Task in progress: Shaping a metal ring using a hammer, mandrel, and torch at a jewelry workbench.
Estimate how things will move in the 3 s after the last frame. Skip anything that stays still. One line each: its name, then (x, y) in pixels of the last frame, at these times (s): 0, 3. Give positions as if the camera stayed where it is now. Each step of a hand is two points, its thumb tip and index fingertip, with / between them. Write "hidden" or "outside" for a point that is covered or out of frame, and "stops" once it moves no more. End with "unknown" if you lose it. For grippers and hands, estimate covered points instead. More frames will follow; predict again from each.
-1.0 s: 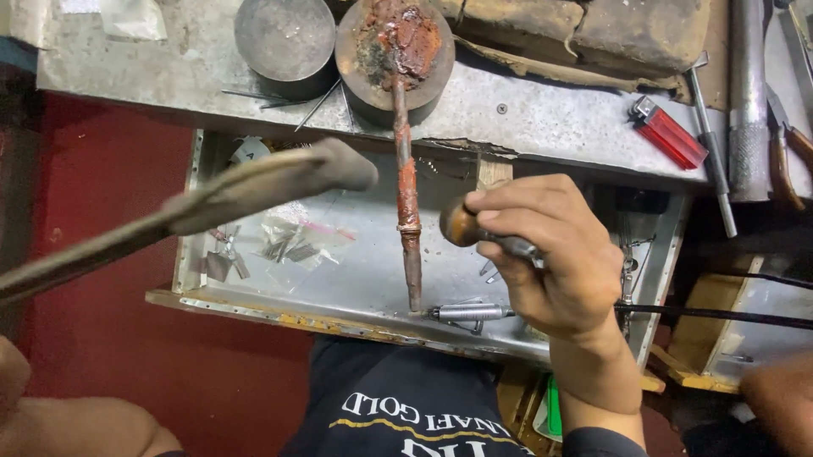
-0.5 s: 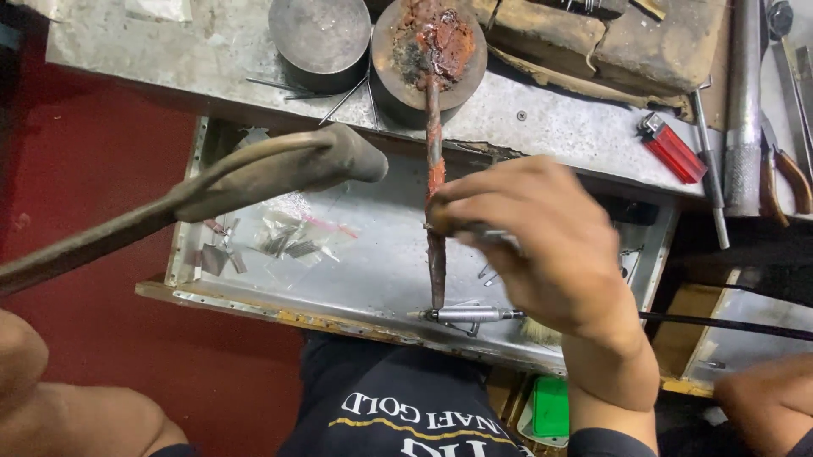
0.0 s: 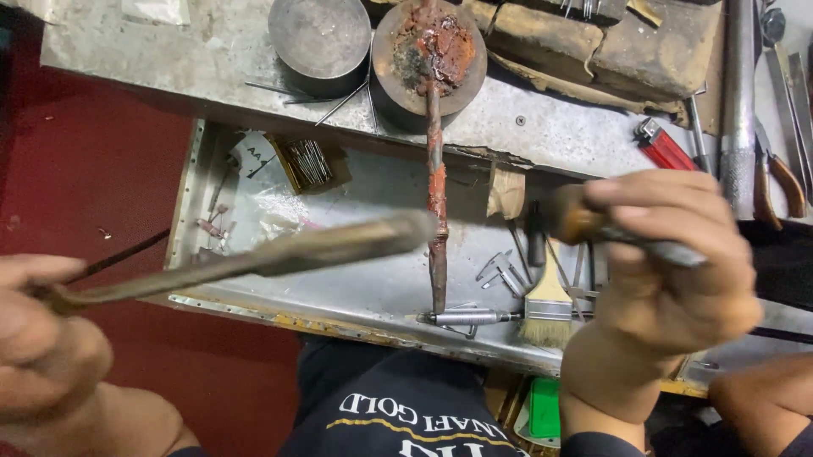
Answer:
small tool with round wooden handle: (594, 222) (495, 224)
right hand: (614, 236)/(620, 219) (505, 236)/(506, 222)

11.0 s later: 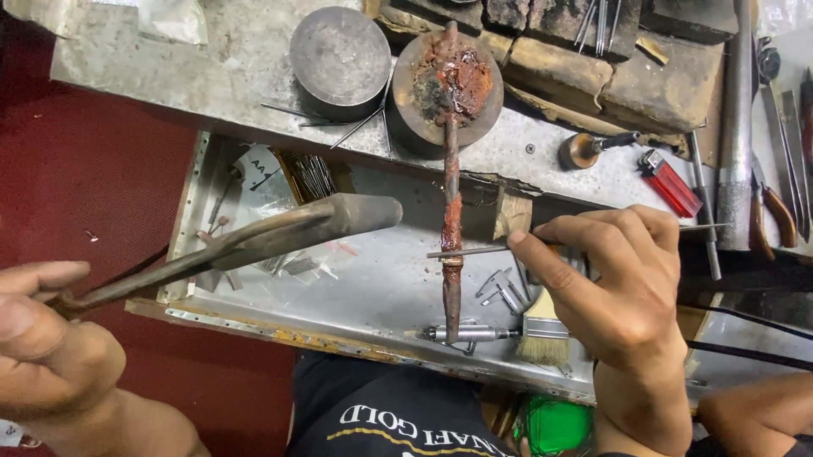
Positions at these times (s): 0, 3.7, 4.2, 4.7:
thin metal needle file: (565, 241) (562, 296) hidden hidden
right hand: (536, 232)/(515, 240) (558, 295)/(562, 291) (548, 265)/(547, 261) (563, 283)/(566, 272)

